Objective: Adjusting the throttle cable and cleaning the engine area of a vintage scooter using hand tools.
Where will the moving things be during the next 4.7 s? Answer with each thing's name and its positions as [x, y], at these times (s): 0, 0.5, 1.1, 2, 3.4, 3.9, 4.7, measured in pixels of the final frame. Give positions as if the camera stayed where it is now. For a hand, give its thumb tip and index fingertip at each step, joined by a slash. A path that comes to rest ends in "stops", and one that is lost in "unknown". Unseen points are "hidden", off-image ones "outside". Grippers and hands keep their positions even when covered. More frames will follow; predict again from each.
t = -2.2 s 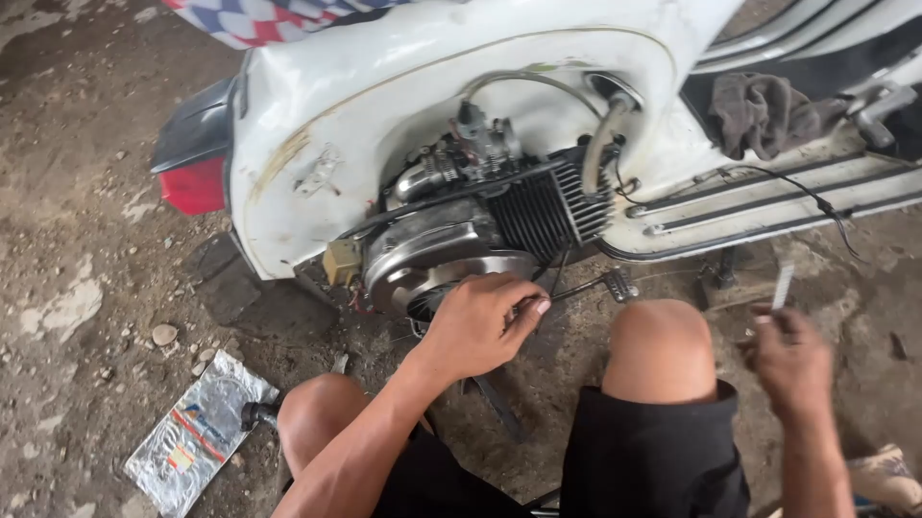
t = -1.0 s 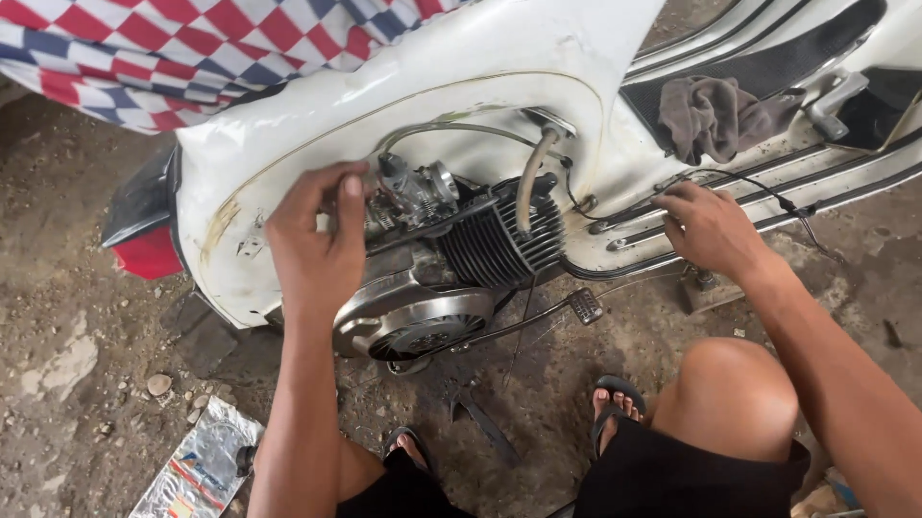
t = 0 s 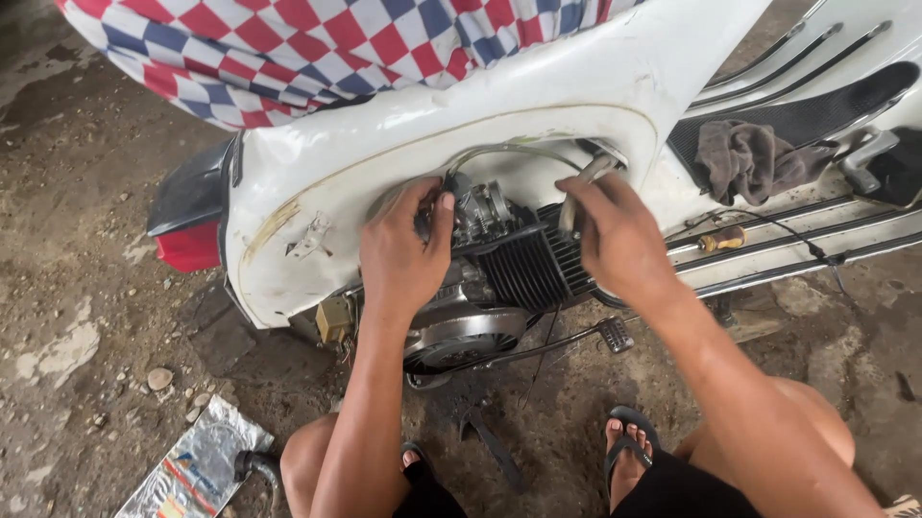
grey cloth rag: [752, 158] [752, 158] [752, 158] [737, 156] [713, 231] [690, 232] [661, 234]
translucent fuel hose with inline filter: [579, 187] [562, 182] [552, 172] [580, 177] [571, 189] [563, 198] [578, 190]
left hand: [446, 193]/[440, 177] [466, 189]/[445, 167] [566, 246]/[538, 184] [565, 207]/[562, 163] [592, 189]/[589, 160] [596, 198]/[588, 165] [588, 193]/[586, 172]
right hand: [587, 215]/[554, 183] [549, 228]/[535, 190] [533, 232]/[536, 177] [732, 190]/[763, 150] [613, 199]/[605, 155] [612, 180]/[602, 156] [672, 183]/[648, 157]

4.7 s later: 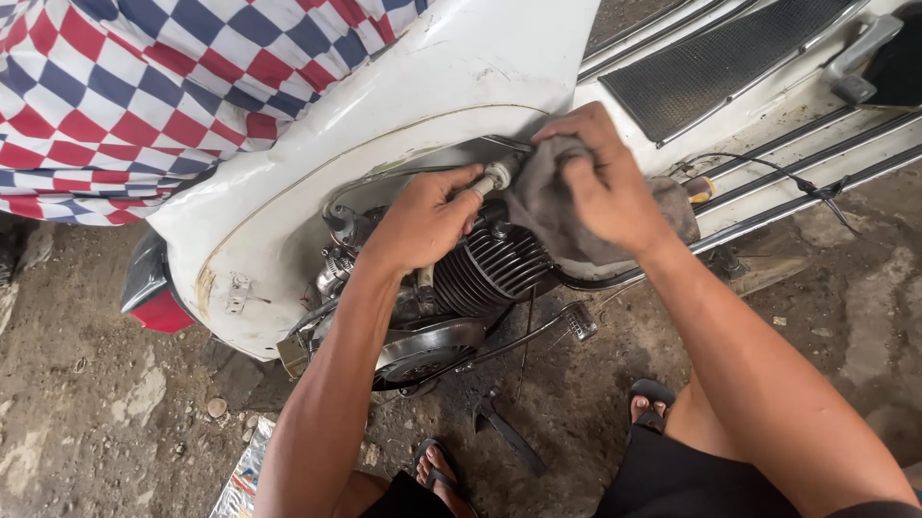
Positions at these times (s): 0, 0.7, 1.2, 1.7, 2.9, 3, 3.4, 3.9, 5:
grey cloth rag: [583, 216] [609, 224] [605, 228] [564, 225] [546, 237] [541, 236] [558, 238] [554, 253] [572, 256]
translucent fuel hose with inline filter: [475, 193] [463, 195] [469, 206] [462, 201] [463, 222] [461, 221] [469, 209] [483, 208] [488, 204]
left hand: [472, 200]/[481, 171] [465, 190]/[480, 181] [483, 181]/[504, 211] [482, 183]/[491, 221] [492, 193]/[497, 233] [488, 192]/[497, 236] [485, 186]/[501, 219] [494, 200]/[488, 174] [500, 208]/[494, 172]
right hand: [570, 164]/[539, 142] [505, 204]/[516, 181] [501, 188]/[513, 172] [548, 159]/[530, 143] [509, 175]/[502, 170] [512, 168]/[500, 174] [545, 179]/[536, 146] [509, 183]/[498, 159] [519, 191]/[519, 167]

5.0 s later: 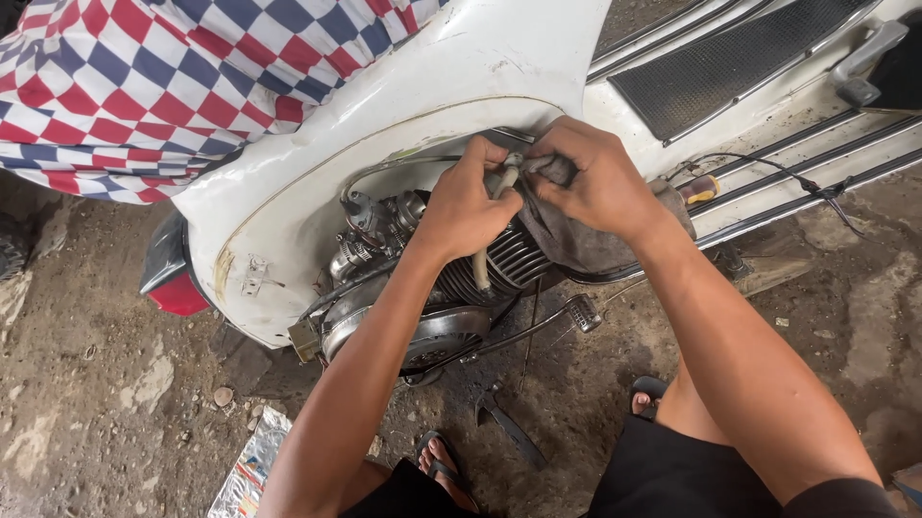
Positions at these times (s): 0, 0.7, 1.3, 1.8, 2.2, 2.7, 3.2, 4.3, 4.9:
grey cloth rag: [579, 233] [585, 233] [579, 225] [584, 236] [582, 232] [588, 233] [601, 249] [632, 225] [632, 225]
translucent fuel hose with inline filter: [498, 193] [482, 209] [497, 189] [497, 188] [474, 174] [463, 173] [465, 175] [467, 201] [453, 188]
grey-green throttle cable: [411, 160] [411, 160] [411, 160] [411, 160] [411, 160] [411, 160] [411, 160] [411, 160] [435, 160]
left hand: [510, 197]/[504, 163] [504, 196]/[508, 162] [502, 203]/[509, 167] [498, 197]/[510, 159] [482, 191]/[491, 154] [459, 187]/[479, 154] [458, 191]/[481, 160] [399, 201]/[407, 177] [389, 177]/[406, 156]
right hand: [529, 181]/[529, 157] [516, 173]/[530, 165] [550, 167]/[557, 150] [537, 200]/[536, 184] [574, 186]/[572, 161] [583, 191]/[568, 162] [557, 202]/[534, 166] [480, 196]/[477, 176] [475, 181]/[470, 156]

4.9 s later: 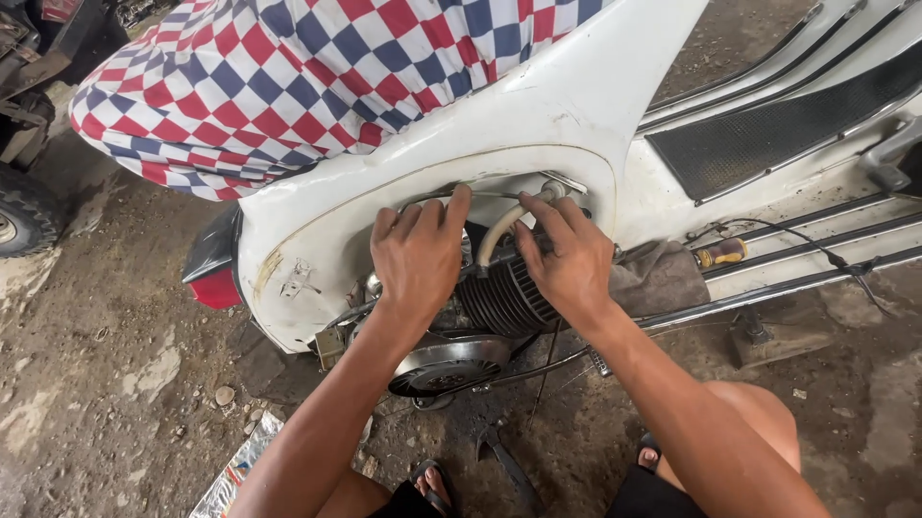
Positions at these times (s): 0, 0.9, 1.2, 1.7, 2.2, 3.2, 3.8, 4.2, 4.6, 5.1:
grey cloth rag: [660, 278] [660, 278] [660, 278] [648, 240] [759, 184] [687, 178] stops
translucent fuel hose with inline filter: [503, 222] [487, 188] [485, 189] [502, 218] [502, 218] [502, 218] [502, 202] hidden hidden hidden
grey-green throttle cable: [487, 194] [477, 219] [474, 226] [481, 211] [481, 211] [481, 211] [456, 209] [459, 221] [461, 230] [460, 230]
left hand: [443, 204]/[462, 187] [450, 240]/[444, 187] [466, 235]/[457, 190] [467, 216]/[465, 201] [372, 220]/[374, 239] [429, 250]/[414, 231] [438, 266]/[425, 234] [440, 260]/[420, 231] [441, 261]/[425, 238] [440, 259]/[422, 225]
right hand: [523, 218]/[522, 195] [519, 192]/[524, 183] [518, 190]/[524, 184] [649, 139]/[645, 137] [753, 92]/[758, 93] [652, 166]/[641, 182] [460, 208]/[479, 233] [451, 198]/[450, 197] [458, 207]/[464, 184] [456, 198]/[460, 180]

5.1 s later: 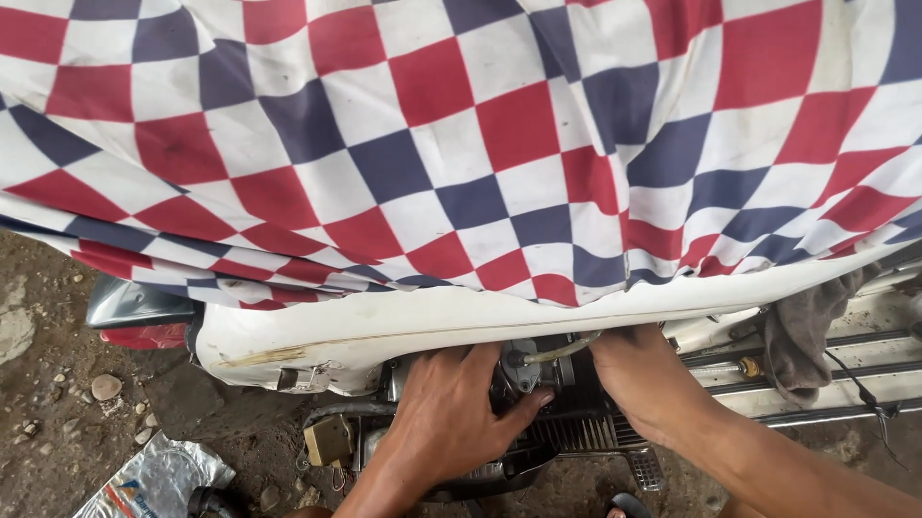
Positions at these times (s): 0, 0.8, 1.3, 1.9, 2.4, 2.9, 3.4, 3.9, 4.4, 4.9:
grey-green throttle cable: [568, 348] [571, 345] [582, 368] [573, 379] stops
left hand: [543, 392]/[509, 324] [545, 392]/[501, 341] [549, 393]/[507, 347] [551, 392]/[515, 322] [546, 402]/[510, 327] [543, 398]/[483, 373] [548, 396]/[503, 327] [555, 392]/[510, 318] [547, 367]/[507, 332] [562, 366]/[511, 362]
right hand: [581, 313]/[565, 266] [610, 363]/[613, 362] [654, 373]/[620, 356] [609, 352]/[586, 333] [626, 350]/[582, 309] [696, 384]/[657, 368] [645, 348]/[616, 334] [601, 309]/[549, 300] [605, 333]/[555, 302] [594, 344]/[555, 313]

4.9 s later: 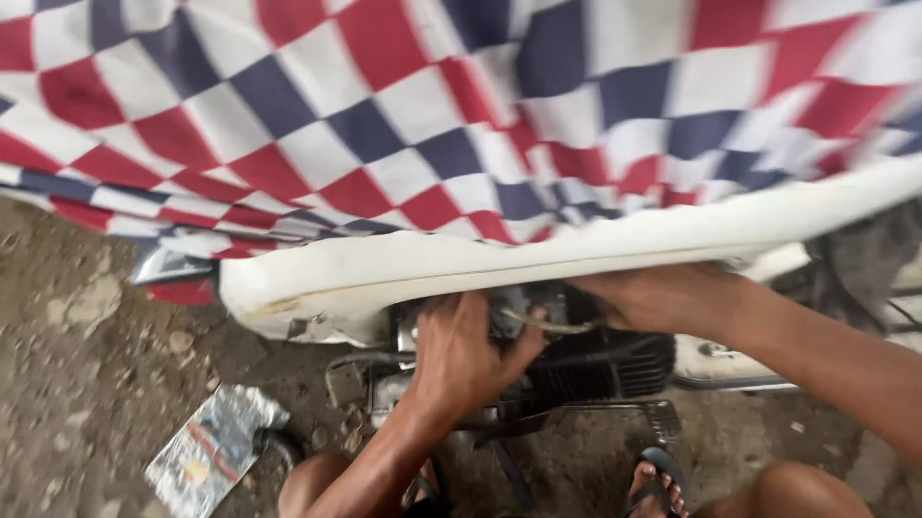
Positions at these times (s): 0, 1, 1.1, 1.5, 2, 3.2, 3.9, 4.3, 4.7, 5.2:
left hand: [551, 320]/[502, 316] [514, 322]/[481, 281] [514, 320]/[485, 279] [518, 321]/[495, 277] [519, 319]/[475, 275] [503, 318]/[477, 277] [504, 322]/[486, 279] [505, 323]/[484, 281] [521, 330]/[495, 291] [847, 349]/[863, 333]
right hand: [596, 299]/[551, 267] [852, 154]/[842, 127] [839, 145]/[832, 118] [819, 138]/[819, 109] [811, 161]/[806, 153] [770, 162]/[748, 149] [751, 176]/[734, 155] [730, 192]/[716, 166] [738, 195]/[724, 164] [797, 175]/[788, 143]

